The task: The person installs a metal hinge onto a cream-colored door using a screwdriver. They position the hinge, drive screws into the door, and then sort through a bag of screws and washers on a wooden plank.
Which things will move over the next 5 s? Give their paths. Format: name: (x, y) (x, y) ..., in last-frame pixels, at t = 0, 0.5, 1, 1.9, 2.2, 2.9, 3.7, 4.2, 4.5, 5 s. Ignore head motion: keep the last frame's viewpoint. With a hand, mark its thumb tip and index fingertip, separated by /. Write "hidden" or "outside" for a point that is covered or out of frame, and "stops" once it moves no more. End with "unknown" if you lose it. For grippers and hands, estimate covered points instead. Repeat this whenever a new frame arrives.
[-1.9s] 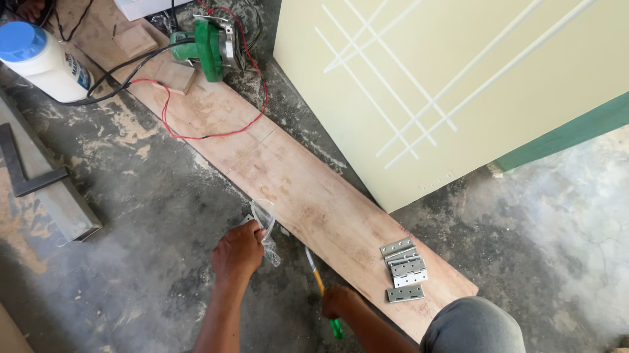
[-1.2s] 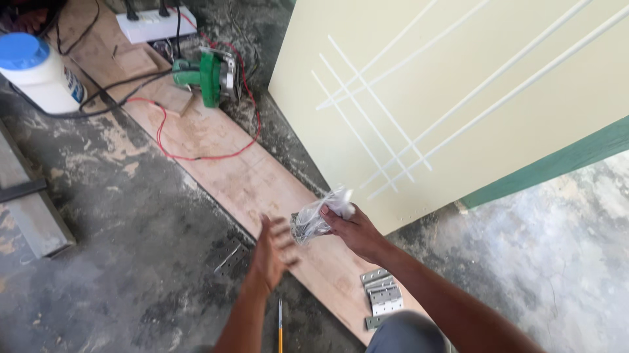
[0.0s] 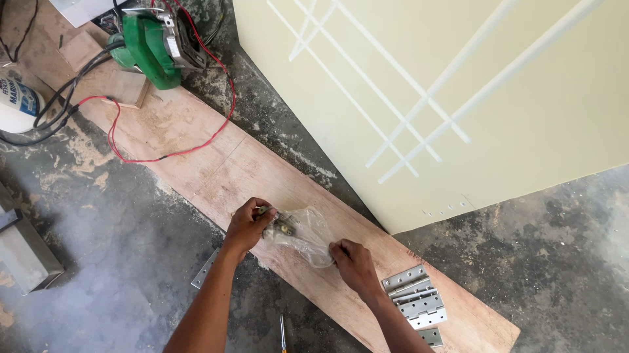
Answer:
clear plastic bag of screws: (295, 231) (288, 227) (278, 222) (277, 225) (278, 226) (279, 226) (281, 232) (279, 229) (282, 229) (284, 228)
left hand: (290, 197)/(282, 196) (266, 220)/(261, 209) (284, 232)/(286, 222) (276, 236)/(279, 224) (277, 234)/(281, 227) (271, 230)/(287, 214) (273, 243)/(283, 234) (268, 240)/(283, 227) (277, 230)/(289, 221) (285, 222)/(291, 219)
right hand: (324, 236)/(324, 251) (312, 241)/(304, 248) (287, 235)/(287, 229) (281, 245)/(291, 242) (288, 248)/(293, 244) (345, 276)/(346, 263) (293, 231)/(291, 221) (295, 233)/(288, 228) (295, 239)/(288, 233) (311, 246)/(296, 229)

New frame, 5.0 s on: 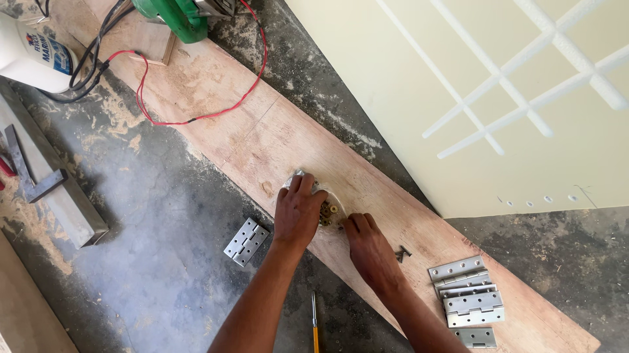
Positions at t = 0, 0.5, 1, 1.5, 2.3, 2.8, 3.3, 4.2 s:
dark screw: hidden (385, 232) (398, 235) (410, 238) stops
left hand: (321, 195)/(327, 192) (319, 204)/(319, 192) (319, 206)/(314, 202) (316, 204)/(312, 205) (351, 249)/(348, 242) (305, 213)/(317, 204) (312, 215)/(318, 202) (291, 209)/(298, 203)
right hand: (349, 224)/(332, 205) (378, 226)/(375, 221) (415, 262)/(416, 246) (414, 260)/(413, 253) (352, 229)/(348, 225) (323, 221)/(320, 211) (316, 220)/(313, 213) (376, 231)/(375, 230)

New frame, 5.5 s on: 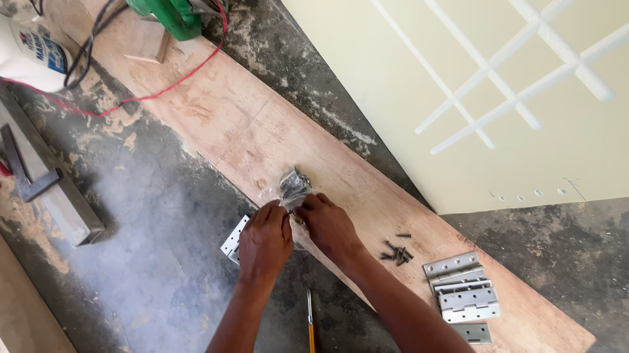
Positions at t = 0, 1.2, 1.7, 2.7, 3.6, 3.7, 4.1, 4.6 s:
clear plastic bag of screws: (294, 194) (297, 194) (299, 194) (300, 200) (300, 203) (300, 200) (289, 189) (282, 181)
left hand: (285, 212)/(284, 209) (295, 214)/(301, 204) (293, 203)/(298, 204) (347, 235)/(351, 225) (283, 200)/(286, 197) (286, 204)/(283, 201) (277, 196)/(281, 192) (275, 193)/(285, 165)
right hand: (294, 208)/(286, 199) (308, 205)/(304, 201) (315, 200)/(312, 190) (353, 225)/(347, 219) (361, 240)/(361, 243) (343, 238)/(344, 240) (286, 204)/(269, 190) (288, 182)/(274, 176)

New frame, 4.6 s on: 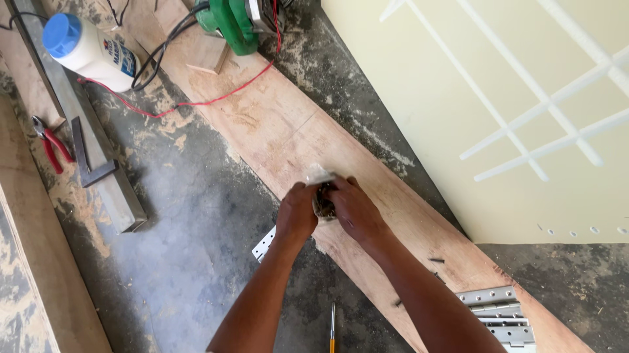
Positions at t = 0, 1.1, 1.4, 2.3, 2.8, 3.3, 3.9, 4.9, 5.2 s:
clear plastic bag of screws: (322, 193) (329, 209) (328, 210) (337, 211) (326, 209) (332, 211) (327, 208) stops
left hand: (311, 205)/(323, 179) (326, 223)/(329, 215) (325, 224)/(325, 219) (333, 224)/(337, 219) (328, 227)/(330, 218) (327, 224)/(331, 215) (331, 226)/(329, 220) (309, 223)/(307, 220) (309, 229)/(307, 226)
right hand: (329, 195)/(317, 188) (344, 205)/(333, 198) (353, 205)/(337, 203) (406, 271)/(400, 265) (341, 213)/(325, 207) (350, 208)/(345, 200) (345, 204)/(339, 201) (341, 226)/(327, 219) (326, 213)/(317, 201)

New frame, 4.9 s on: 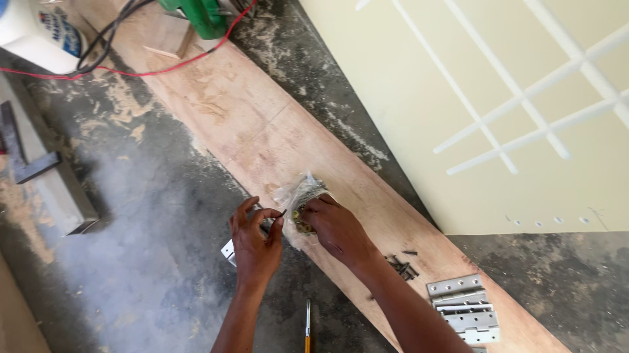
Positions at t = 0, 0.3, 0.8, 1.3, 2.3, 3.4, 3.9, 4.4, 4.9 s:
dark screw: (281, 214) (281, 222) (286, 233) (344, 256) hidden hidden hidden hidden hidden
left hand: (282, 219)/(280, 216) (282, 225)/(279, 223) (286, 235)/(285, 233) (343, 264)/(341, 261) (316, 247)/(316, 238) (302, 212)/(300, 201) (288, 213)/(286, 212) (296, 223)/(293, 220) (340, 236)/(343, 230)
right hand: (315, 221)/(301, 215) (300, 208)/(291, 196) (294, 204)/(295, 204) (350, 210)/(348, 207) (383, 278)/(385, 276) (308, 203)/(294, 194) (299, 210)/(288, 200) (301, 213)/(302, 210) (359, 238)/(355, 232)

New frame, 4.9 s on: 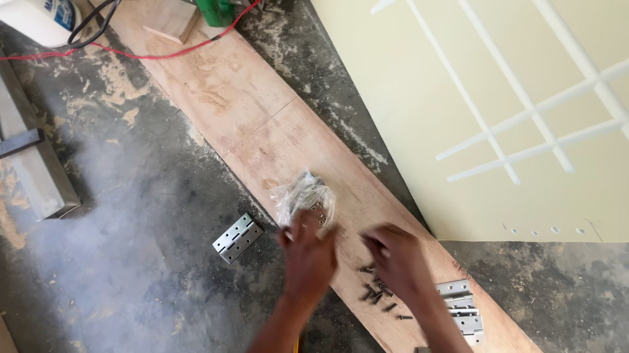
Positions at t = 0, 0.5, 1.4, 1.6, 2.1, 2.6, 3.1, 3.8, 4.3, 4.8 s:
clear plastic bag of screws: (306, 199) (313, 202) (313, 203) (313, 203) (309, 182) (320, 184) (321, 188) (314, 197) (314, 197) (315, 191)
left hand: (335, 237)/(338, 230) (303, 187)/(307, 191) (368, 283)/(369, 278) (314, 207)/(321, 198) (302, 169)/(309, 165) (314, 181)/(318, 161) (312, 179)/(322, 176) (311, 221)/(311, 217) (355, 277)/(357, 269) (309, 191)/(314, 184)
right hand: (355, 239)/(351, 233) (314, 185)/(305, 177) (384, 270)/(384, 265) (332, 212)/(320, 206) (309, 178)/(302, 164) (317, 176)/(317, 150) (323, 187)/(321, 169) (328, 198)/(330, 192) (394, 274)/(386, 260) (328, 196)/(322, 185)

